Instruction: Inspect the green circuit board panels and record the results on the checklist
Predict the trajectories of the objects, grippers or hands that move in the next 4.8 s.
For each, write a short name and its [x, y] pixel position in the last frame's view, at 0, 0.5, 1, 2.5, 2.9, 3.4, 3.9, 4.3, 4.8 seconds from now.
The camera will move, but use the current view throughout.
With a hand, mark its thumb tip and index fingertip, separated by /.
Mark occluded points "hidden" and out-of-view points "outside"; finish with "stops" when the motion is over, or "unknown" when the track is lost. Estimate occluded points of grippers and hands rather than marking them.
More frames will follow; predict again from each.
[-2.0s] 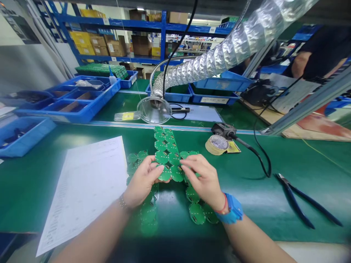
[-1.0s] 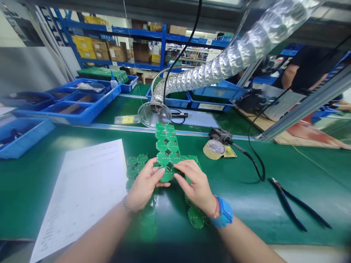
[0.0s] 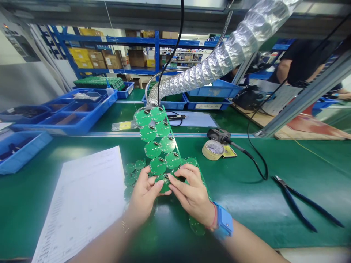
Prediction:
green panel of round circuit boards: [160, 146] [161, 144] [161, 144] [161, 160] [160, 162] stops
left hand: [162, 180]/[156, 168] [160, 175]/[156, 161] [160, 175]/[158, 162] stops
right hand: [174, 185]/[167, 176] [189, 169]/[184, 162] [179, 180]/[176, 164] [178, 177]/[170, 176] [177, 179]/[168, 177] [177, 178]/[170, 177] [177, 179]/[170, 180] stops

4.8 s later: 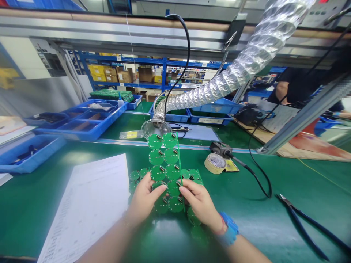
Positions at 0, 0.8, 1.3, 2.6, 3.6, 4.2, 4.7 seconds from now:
green panel of round circuit boards: [166, 172] [170, 176] [171, 177] [157, 192] [193, 184] [199, 210] [200, 184]
left hand: [166, 183]/[164, 172] [169, 187]/[168, 176] [170, 188]/[169, 176] [152, 172]/[151, 169] [137, 165]/[141, 162] [142, 167]/[141, 163] [133, 202]/[129, 202]
right hand: [180, 188]/[175, 190] [182, 186]/[177, 184] [183, 184]/[185, 193] [172, 200]/[175, 210] [205, 181]/[204, 184] [209, 205]/[212, 210] [217, 204]/[216, 202]

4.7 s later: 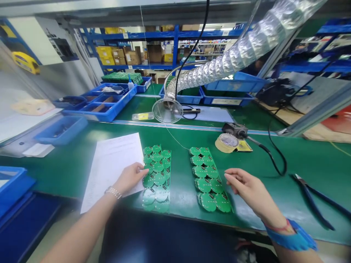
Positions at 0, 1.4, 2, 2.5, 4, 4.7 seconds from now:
green panel of round circuit boards: [157, 177] [183, 151] [180, 155] [181, 156] [190, 163] [187, 163]
left hand: [149, 169]/[145, 170] [176, 135]/[178, 129] [175, 144]/[175, 139] [177, 145]/[180, 143] [184, 155]/[189, 153] [184, 153]/[186, 152]
right hand: [226, 175]/[225, 174] [193, 166]/[201, 171] [189, 173]/[192, 176] [192, 170]/[189, 170] [198, 160]/[188, 151] [194, 162]/[185, 152]

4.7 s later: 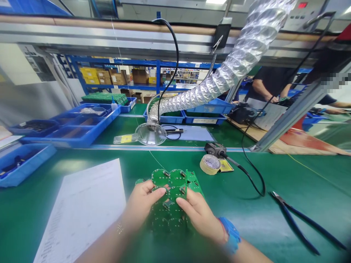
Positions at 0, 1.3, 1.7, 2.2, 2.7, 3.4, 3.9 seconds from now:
green panel of round circuit boards: [169, 202] [163, 209] [162, 209] [169, 204] [168, 205] [160, 205] [159, 206]
left hand: [166, 189]/[169, 186] [160, 181]/[157, 181] [160, 182]/[157, 181] [153, 176]/[156, 174] [154, 176]/[156, 175] [152, 173]/[153, 171] [153, 176]/[153, 177]
right hand: [177, 199]/[167, 188] [170, 209]/[161, 204] [170, 210]/[160, 200] [175, 203]/[166, 199] [174, 204]/[165, 200] [171, 214]/[178, 218] [171, 215]/[177, 219]

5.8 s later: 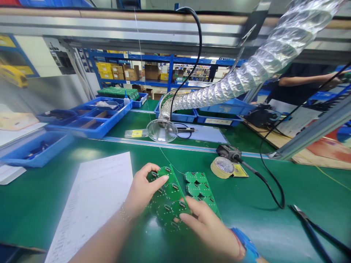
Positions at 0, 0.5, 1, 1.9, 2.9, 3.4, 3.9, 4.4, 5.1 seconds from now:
green panel of round circuit boards: [169, 201] [179, 195] [180, 195] [181, 192] [177, 194] [174, 185] [182, 177] [179, 178] [179, 179]
left hand: [166, 175]/[162, 172] [157, 165]/[161, 158] [163, 172]/[161, 156] [174, 180]/[171, 164] [166, 171]/[165, 177] [159, 165]/[161, 164] [166, 173]/[168, 163] [173, 178]/[171, 168] [173, 178]/[171, 174]
right hand: [181, 213]/[176, 214] [189, 204]/[180, 195] [189, 201]/[181, 194] [189, 200]/[181, 186] [186, 204]/[178, 189] [185, 210]/[178, 196] [190, 201]/[183, 186] [188, 202]/[180, 186] [188, 202]/[179, 185]

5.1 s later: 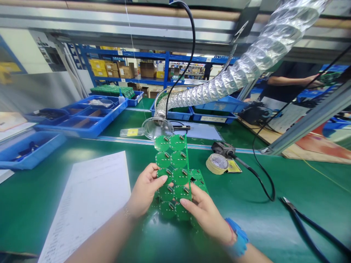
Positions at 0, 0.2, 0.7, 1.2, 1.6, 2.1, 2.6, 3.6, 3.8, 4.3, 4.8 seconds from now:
green panel of round circuit boards: [173, 176] [175, 174] [179, 178] [182, 182] [172, 168] [170, 164] [169, 165] [167, 167] stops
left hand: [168, 176]/[166, 171] [168, 176]/[167, 167] [172, 182]/[171, 168] [174, 186]/[173, 174] [167, 173]/[166, 160] [171, 180]/[157, 154] [170, 178]/[157, 156] [169, 178]/[156, 158] [170, 180]/[156, 159] [173, 185]/[152, 158] [173, 184]/[152, 158]
right hand: [182, 199]/[174, 183] [184, 198]/[176, 182] [194, 182]/[193, 185] [191, 184]/[198, 190] [188, 192]/[183, 183] [182, 199]/[176, 183] [180, 200]/[174, 185] [178, 203]/[174, 189] stops

